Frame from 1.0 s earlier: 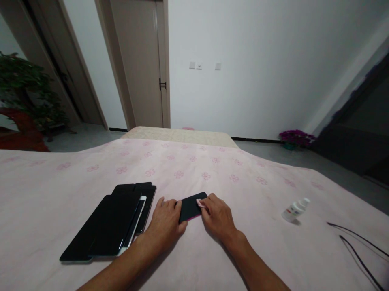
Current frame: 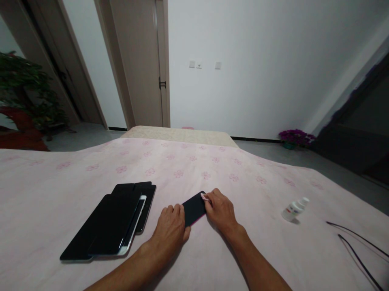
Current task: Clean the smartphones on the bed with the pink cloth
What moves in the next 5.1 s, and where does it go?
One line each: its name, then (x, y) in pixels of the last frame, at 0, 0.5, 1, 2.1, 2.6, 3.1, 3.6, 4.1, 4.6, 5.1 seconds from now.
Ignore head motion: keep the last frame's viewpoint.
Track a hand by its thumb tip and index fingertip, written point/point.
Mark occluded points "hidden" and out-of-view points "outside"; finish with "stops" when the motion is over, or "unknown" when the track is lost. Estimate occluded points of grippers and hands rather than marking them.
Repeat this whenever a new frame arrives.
black smartphone with purple edges: (190, 212) (191, 208) (192, 201) (192, 202) (188, 204) (187, 200) (184, 187) (197, 199) (223, 184) (236, 185)
pink cloth: (204, 196) (209, 195) (201, 196) (208, 195) (207, 194) (199, 197) (194, 223) (197, 227) stops
left hand: (186, 225)/(183, 213) (187, 220)/(184, 211) (185, 211)/(184, 211) (182, 212)/(182, 215) (179, 198)/(180, 211) (179, 200)/(182, 199) (170, 197)/(175, 194) (180, 205)/(189, 206) (187, 213)/(192, 210) (193, 220)/(194, 219)
right hand: (207, 199)/(204, 200) (209, 196)/(206, 196) (203, 197)/(198, 194) (210, 191)/(207, 198) (207, 193)/(203, 194) (199, 198)/(194, 194) (197, 206)/(195, 215) (212, 189)/(209, 193) (233, 183)/(231, 186) (242, 186)/(244, 183)

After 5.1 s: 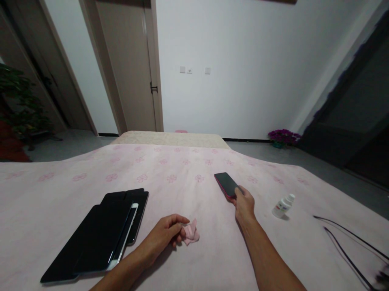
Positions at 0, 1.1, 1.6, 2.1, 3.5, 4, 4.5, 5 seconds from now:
black smartphone with purple edges: (229, 186) (229, 184) (223, 186) (224, 194) (231, 183) (232, 185) (234, 188) (234, 188)
pink cloth: (191, 232) (191, 232) (191, 232) (191, 232) (191, 232) (191, 231) (177, 211) (184, 215)
left hand: (186, 224)/(188, 224) (188, 226)/(189, 226) (188, 226)/(190, 227) (187, 226)/(191, 228) (182, 221)/(186, 221) (183, 232)/(187, 227) (172, 206)/(176, 220) (182, 211)/(183, 219)
right hand: (234, 187)/(237, 184) (241, 193)/(241, 184) (232, 192)/(233, 183) (230, 175)/(227, 171) (228, 185)/(230, 180) (228, 188)/(232, 182) (199, 203)/(196, 191) (187, 211)/(184, 205)

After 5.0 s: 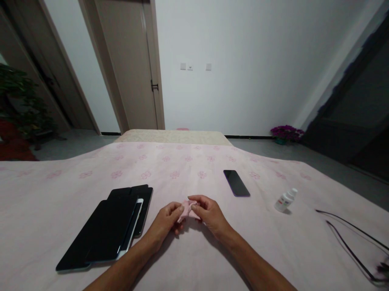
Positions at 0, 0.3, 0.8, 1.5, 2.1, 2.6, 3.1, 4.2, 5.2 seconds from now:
pink cloth: (188, 209) (190, 211) (188, 213) (187, 209) (184, 208) (188, 214) (189, 219) (182, 211) (191, 201)
left hand: (186, 205)/(187, 213) (187, 217)/(189, 211) (189, 209)/(189, 220) (190, 215)/(192, 203) (186, 204)/(192, 206) (183, 206)/(190, 207) (188, 207)/(192, 210) (181, 202)/(188, 208) (128, 248)/(129, 213)
right hand: (190, 205)/(188, 200) (195, 205)/(192, 194) (193, 204)/(189, 197) (193, 210)/(189, 200) (190, 210)/(187, 214) (195, 204)/(200, 215) (189, 206)/(187, 209) (188, 219)/(180, 211) (193, 200)/(190, 200)

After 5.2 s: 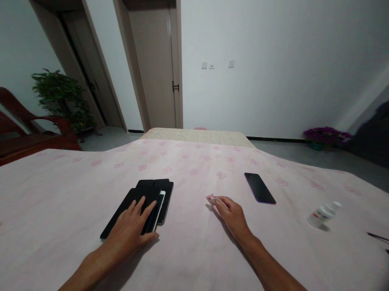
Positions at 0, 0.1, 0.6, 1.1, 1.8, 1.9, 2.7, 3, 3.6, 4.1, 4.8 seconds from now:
pink cloth: (211, 200) (212, 200) (219, 203) (211, 212) (197, 212) (196, 212) (196, 211) (196, 210) (196, 210) (195, 205) (197, 205)
small white spray bottle: (323, 215) (323, 215) (323, 215) (323, 215) (323, 215) (323, 215) (254, 190) (238, 200) (233, 205) (231, 210) (232, 213)
left hand: (153, 233)/(154, 202) (148, 245)/(153, 206) (175, 239)/(175, 207) (209, 190)/(213, 182) (199, 192)/(201, 186) (198, 192)/(200, 185) (199, 190)/(201, 185) (198, 188)/(199, 183) (199, 189)/(199, 183) (193, 184)/(198, 179) (195, 184)/(200, 179)
right hand: (213, 199)/(210, 199) (214, 198)/(210, 198) (224, 194)/(218, 204) (213, 199)/(208, 211) (328, 197)/(348, 186) (323, 199)/(340, 188) (249, 185)/(244, 184) (231, 188)/(229, 186) (231, 188)/(223, 189) (231, 188)/(219, 203) (229, 189)/(224, 207)

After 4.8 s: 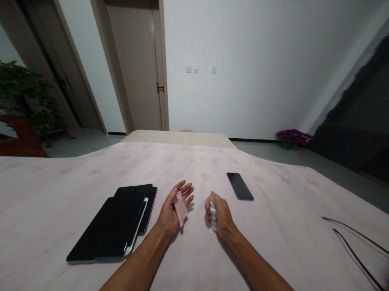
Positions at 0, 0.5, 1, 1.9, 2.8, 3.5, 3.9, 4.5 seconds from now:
small white spray bottle: (213, 213) (213, 213) (209, 214) (208, 215) (207, 219) (207, 215) stops
right hand: (211, 190)/(207, 208) (210, 191)/(208, 208) (205, 196)/(203, 211) (205, 198)/(203, 212) (203, 197)/(201, 210) (204, 196)/(201, 207) (205, 194)/(201, 206) (209, 192)/(200, 205)

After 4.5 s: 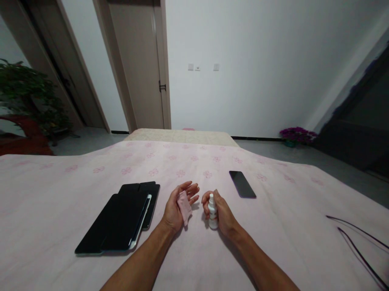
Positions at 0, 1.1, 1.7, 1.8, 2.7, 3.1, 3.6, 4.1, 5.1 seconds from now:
pink cloth: (185, 208) (184, 209) (183, 208) (184, 208) (198, 212) (202, 207) (201, 207) (210, 198) (199, 199)
small white spray bottle: (213, 212) (302, 201) (300, 205) stops
black smartphone with blue edges: (126, 221) (126, 221) (126, 221) (126, 221) (126, 221) (129, 215) (136, 217) (185, 208) (198, 214)
left hand: (180, 186)/(189, 183) (181, 187)/(188, 184) (182, 188)/(185, 182) (182, 188)/(185, 181) (185, 206)/(181, 190) (135, 236)/(136, 210) (130, 245)/(144, 219) (178, 220)/(191, 204) (191, 237)/(203, 225)
right hand: (212, 190)/(203, 202) (282, 194)/(299, 199) (289, 190)/(313, 189) (308, 187)/(329, 182) (198, 203)/(197, 206) (200, 198)/(201, 203) (200, 200)/(200, 204) (209, 194)/(209, 194) (203, 202)/(195, 199)

